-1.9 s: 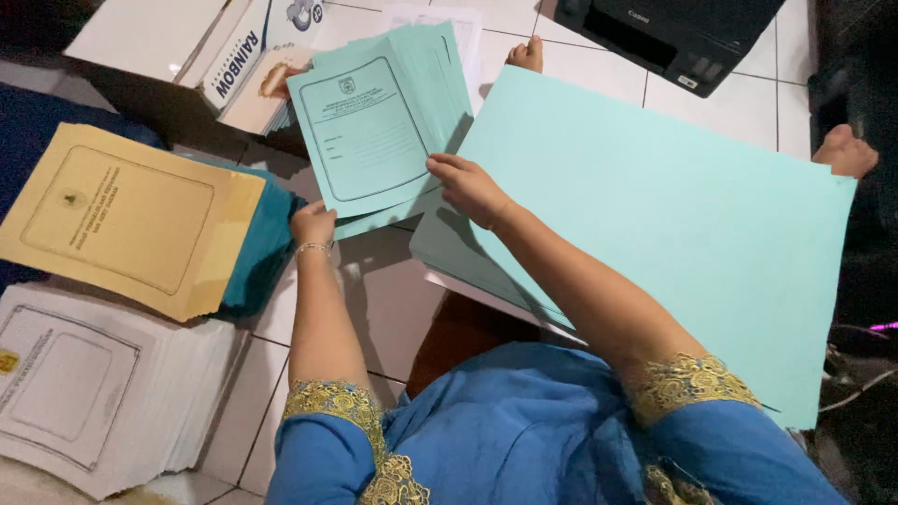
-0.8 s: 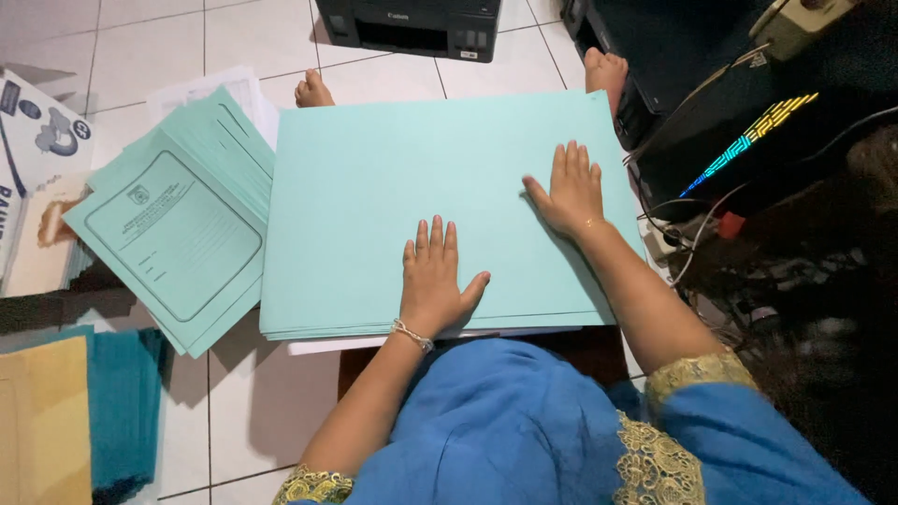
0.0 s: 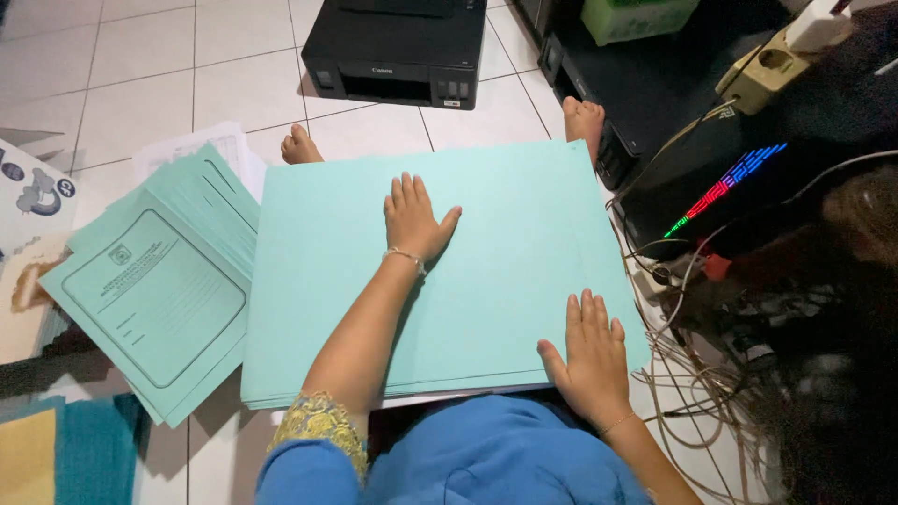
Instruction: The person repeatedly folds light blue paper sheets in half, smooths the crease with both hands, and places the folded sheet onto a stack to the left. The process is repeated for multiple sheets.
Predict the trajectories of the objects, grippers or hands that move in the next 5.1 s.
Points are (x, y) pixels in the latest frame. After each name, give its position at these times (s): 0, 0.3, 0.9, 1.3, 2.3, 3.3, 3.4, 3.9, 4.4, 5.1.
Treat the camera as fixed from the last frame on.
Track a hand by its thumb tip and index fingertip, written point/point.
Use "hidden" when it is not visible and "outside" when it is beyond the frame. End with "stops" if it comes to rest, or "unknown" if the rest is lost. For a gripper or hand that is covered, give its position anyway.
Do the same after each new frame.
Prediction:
light blue printed paper folder: (438, 271) (438, 271) (438, 271) (438, 271) (425, 270) (421, 266) (421, 266) (416, 271) (421, 264) (400, 261)
left hand: (457, 208)/(414, 177) (455, 216)/(419, 184) (455, 372)/(429, 321) (469, 379)/(423, 314) (472, 383)/(419, 311) (466, 366)/(419, 308) (462, 361)/(418, 307) (465, 360)/(419, 306) (463, 360)/(418, 305) (242, 369)/(220, 372)
right hand: (543, 342)/(572, 297) (544, 341)/(574, 295) (506, 189)/(533, 159) (547, 350)/(594, 308) (556, 337)/(599, 295) (486, 148)/(512, 132) (485, 151)/(512, 134) (518, 321)/(557, 283) (493, 174)/(523, 152) (498, 329)/(526, 281)

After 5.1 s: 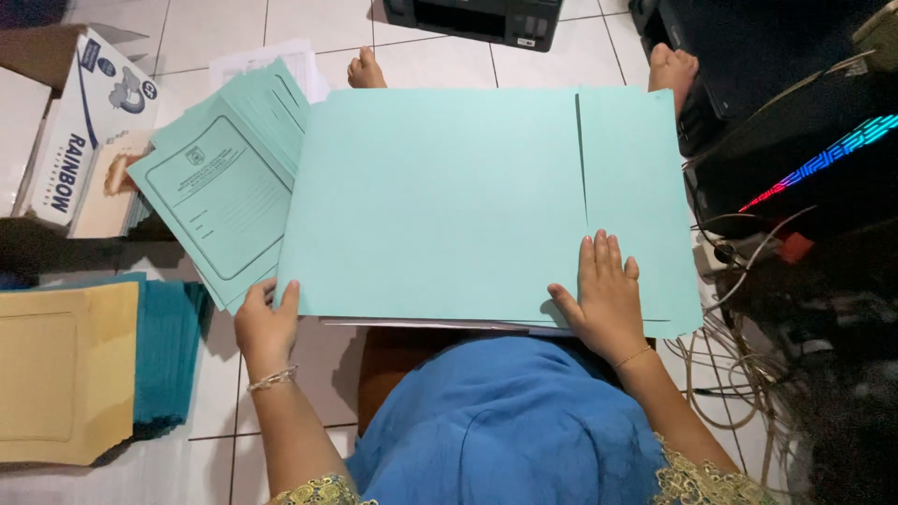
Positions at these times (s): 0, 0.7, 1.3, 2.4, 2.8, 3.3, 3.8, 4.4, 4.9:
light blue printed paper folder: (456, 203) (531, 183) (522, 198) (537, 210) stops
left hand: (295, 283)/(274, 283) (503, 225)/(490, 182) (523, 239)/(477, 194) (519, 137)/(482, 108) (538, 299)/(538, 253) (513, 281)/(494, 236) (519, 216)/(486, 180) (506, 256)/(482, 214) (520, 295)/(497, 246)
right hand: (548, 285)/(585, 242) (679, 260)/(635, 220) (534, 214)/(571, 176) (555, 300)/(583, 252) (518, 304)/(536, 255) (547, 118)/(579, 93) (562, 294)/(596, 248) (569, 286)/(595, 244) (551, 211)/(584, 180)

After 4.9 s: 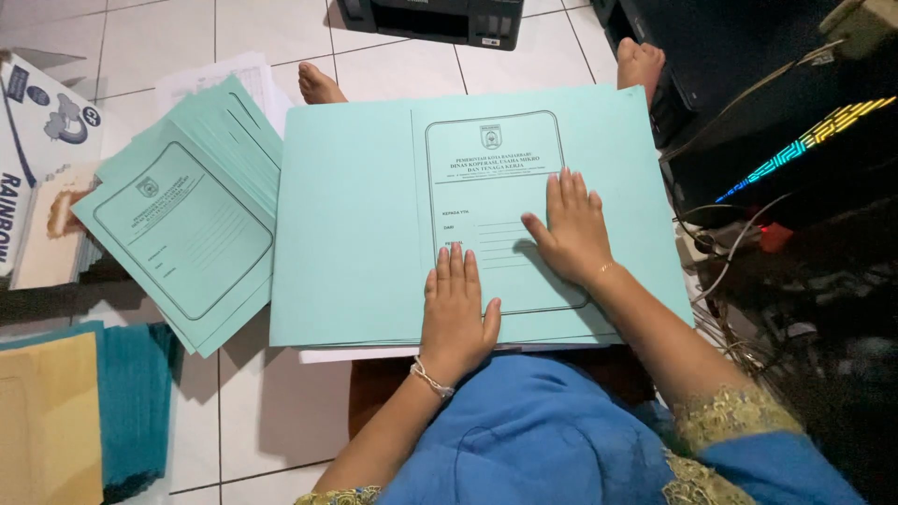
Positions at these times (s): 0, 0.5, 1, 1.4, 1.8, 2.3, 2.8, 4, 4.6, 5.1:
light blue printed paper folder: (502, 213) (506, 213) (509, 221) (512, 218) (508, 216) (508, 216) (510, 220) (523, 220) stops
left hand: (497, 302)/(470, 255) (499, 300)/(469, 252) (465, 140)/(432, 112) (498, 286)/(473, 243) (482, 297)/(457, 252) (482, 295)/(456, 251) (485, 147)/(456, 117) (501, 294)/(474, 249) (504, 150)/(475, 117) (533, 313)/(529, 262)
right hand: (522, 215)/(552, 180) (521, 197)/(553, 163) (545, 286)/(572, 245) (534, 294)/(563, 249) (532, 275)/(564, 233) (520, 155)/(551, 127) (540, 307)/(568, 257) (537, 141)/(576, 118) (550, 312)/(581, 263) (508, 320)/(528, 264)

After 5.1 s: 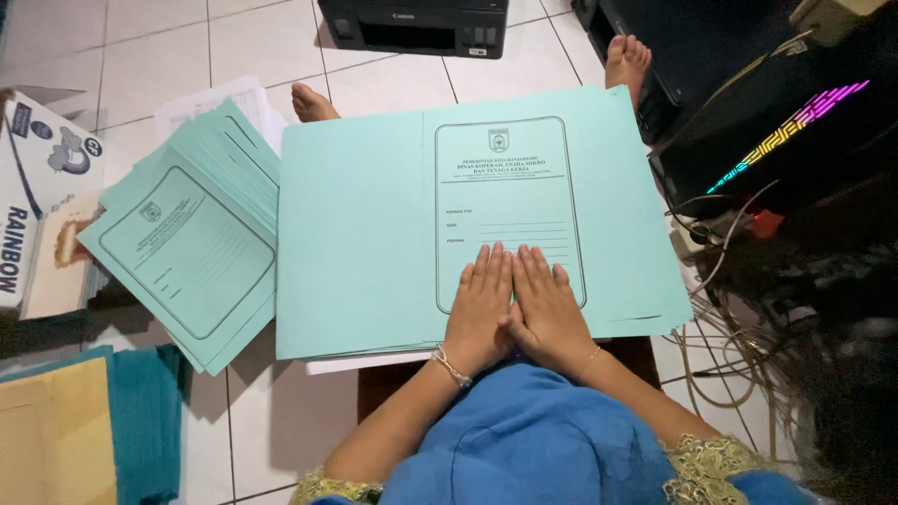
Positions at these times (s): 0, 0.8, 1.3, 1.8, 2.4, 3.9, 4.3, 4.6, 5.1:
light blue printed paper folder: (507, 217) (506, 217) (505, 224) (500, 219) (498, 214) (499, 205) (489, 214) (434, 211) (197, 253)
left hand: (519, 308)/(511, 258) (487, 295)/(453, 255) (472, 147)/(439, 119) (520, 318)/(510, 270) (477, 292)/(445, 250) (468, 281)/(444, 243) (430, 295)/(410, 270) (329, 335)/(289, 323) (191, 369)/(179, 362)
right hand: (495, 316)/(511, 260) (521, 219)/(554, 181) (539, 306)/(565, 255) (497, 322)/(511, 270) (501, 137)/(533, 106) (546, 271)/(570, 228) (593, 261)/(600, 237) (484, 301)/(496, 236) (292, 257)/(274, 239)

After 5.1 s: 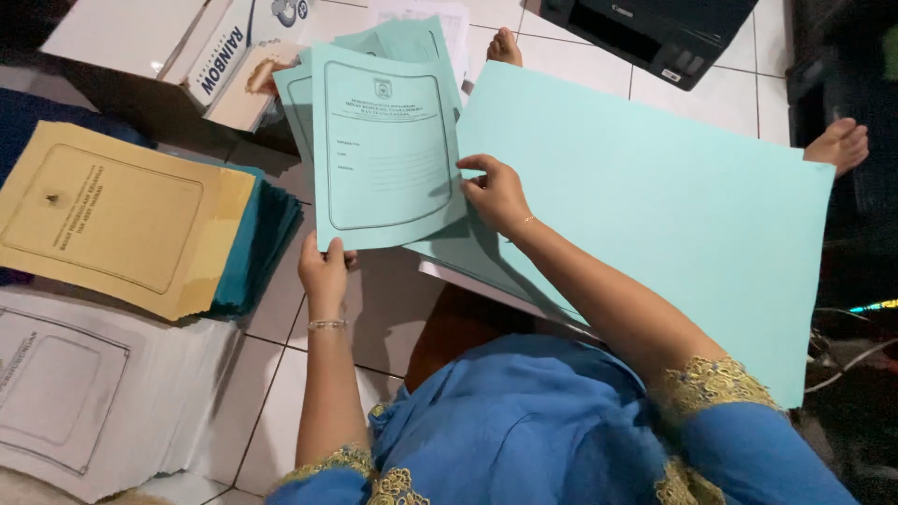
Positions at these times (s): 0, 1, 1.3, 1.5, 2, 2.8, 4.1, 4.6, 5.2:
light blue printed paper folder: (386, 144) (366, 127) stops
light blue printed paper folder: (631, 217) (631, 217) (631, 217) (631, 217) (631, 217) (631, 217) (610, 212) stops
left hand: (336, 240)/(325, 229) (542, 217)/(503, 166) (633, 300)/(609, 231) (638, 301)/(613, 233) (644, 296)/(612, 229) (670, 225)/(649, 174) (621, 340)/(618, 258) (617, 319)/(621, 266) (635, 353)/(624, 271)
right hand: (464, 188)/(458, 165) (775, 327)/(777, 309) (683, 335)/(731, 310) (704, 271)/(746, 254) (741, 186)/(788, 182) (701, 352)/(766, 335) (804, 133)/(815, 122) (874, 204)/(809, 239) (730, 228)/(783, 207)

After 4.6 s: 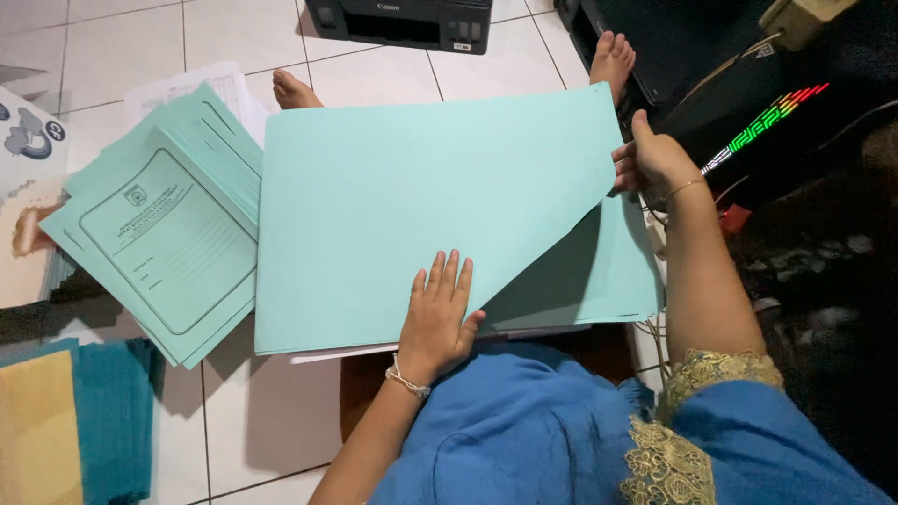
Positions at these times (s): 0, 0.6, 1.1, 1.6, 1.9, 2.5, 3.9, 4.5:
light blue printed paper folder: (442, 222) (440, 219) (441, 219) (433, 223) (431, 224) (430, 228) (417, 228) (486, 200)
left hand: (487, 314)/(471, 261) (513, 338)/(477, 264) (512, 338)/(478, 264) (500, 327)/(468, 264) (500, 314)/(462, 263) (472, 190)/(437, 154) (233, 328)/(217, 310) (490, 246)/(466, 206)
right hand: (636, 113)/(612, 157) (544, 183)/(577, 144) (536, 187)/(568, 158) (527, 98)/(557, 74) (543, 250)/(581, 210) (549, 301)/(579, 254) (525, 278)/(556, 235) (619, 242)/(584, 208)

